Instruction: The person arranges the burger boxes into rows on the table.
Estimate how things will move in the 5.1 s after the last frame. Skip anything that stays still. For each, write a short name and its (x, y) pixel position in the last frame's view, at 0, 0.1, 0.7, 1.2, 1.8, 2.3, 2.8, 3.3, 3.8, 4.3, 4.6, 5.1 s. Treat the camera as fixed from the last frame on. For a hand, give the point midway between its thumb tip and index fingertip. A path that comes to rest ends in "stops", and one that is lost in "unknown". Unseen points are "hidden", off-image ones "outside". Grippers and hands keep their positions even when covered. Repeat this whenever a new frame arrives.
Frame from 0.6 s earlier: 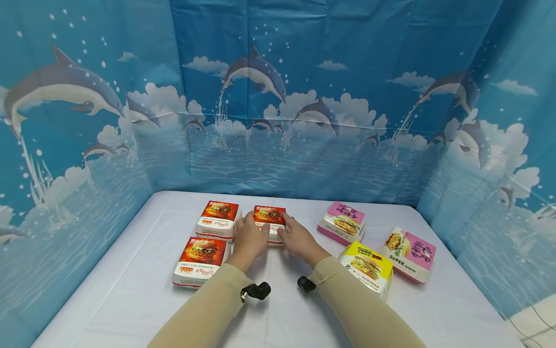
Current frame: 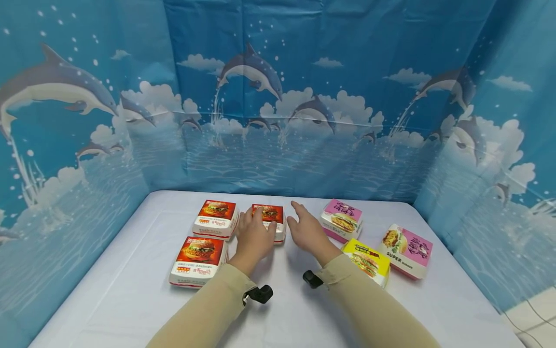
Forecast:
yellow burger box: (366, 263) (366, 263) (366, 263) (366, 263) (362, 270) (362, 269) (362, 269) (360, 268) (359, 267) (352, 263) (343, 261) (321, 260)
left hand: (277, 215) (281, 215) (314, 227) (351, 251) (363, 260) (363, 261) (363, 261) (363, 261) (363, 260) (357, 255) (347, 252) (324, 251)
right hand: (298, 209) (303, 207) (349, 219) (372, 249) (370, 256) (370, 258) (371, 258) (371, 257) (373, 257) (368, 253) (360, 250) (339, 249)

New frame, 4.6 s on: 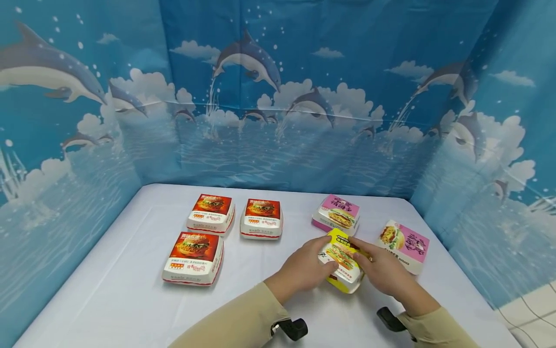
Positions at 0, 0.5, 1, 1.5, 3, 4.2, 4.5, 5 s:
yellow burger box: (342, 260) (320, 259) (299, 258) (283, 261) (270, 266) stops
left hand: (345, 249) (321, 248) (300, 248) (283, 251) (272, 259) (269, 260) stops
right hand: (357, 247) (337, 245) (317, 245) (300, 246) (284, 253) (281, 262) stops

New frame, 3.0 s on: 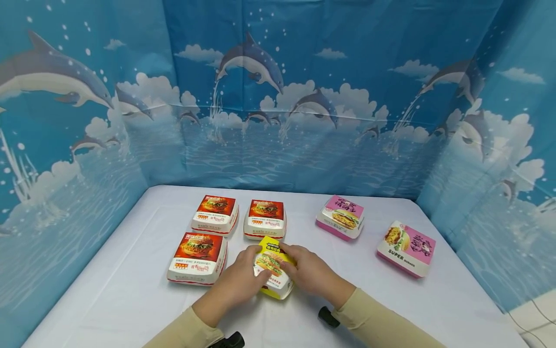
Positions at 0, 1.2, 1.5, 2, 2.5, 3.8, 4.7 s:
left hand: (275, 260) (273, 260) (273, 256) (271, 258) (269, 258) (265, 256) (265, 256)

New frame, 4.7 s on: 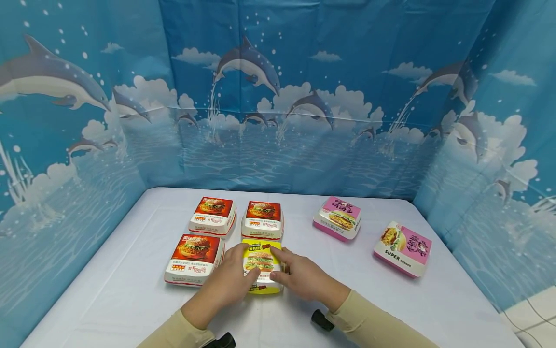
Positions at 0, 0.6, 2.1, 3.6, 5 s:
left hand: (262, 257) (262, 256) (272, 248) (340, 218) (336, 215)

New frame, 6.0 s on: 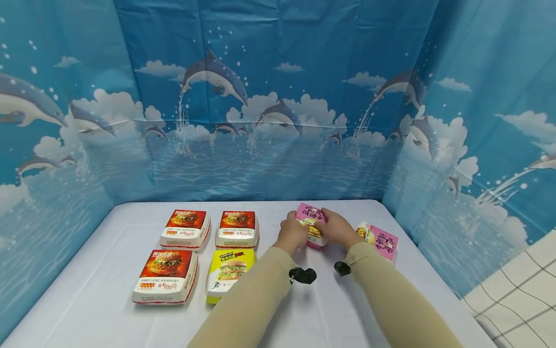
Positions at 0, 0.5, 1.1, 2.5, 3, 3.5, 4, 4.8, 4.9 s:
pink burger box with pink base: (311, 224) (306, 224) (298, 225) (293, 232) stops
left hand: (309, 219) (303, 221) (298, 228) (293, 227) stops
right hand: (327, 216) (322, 214) (315, 214) (309, 223) stops

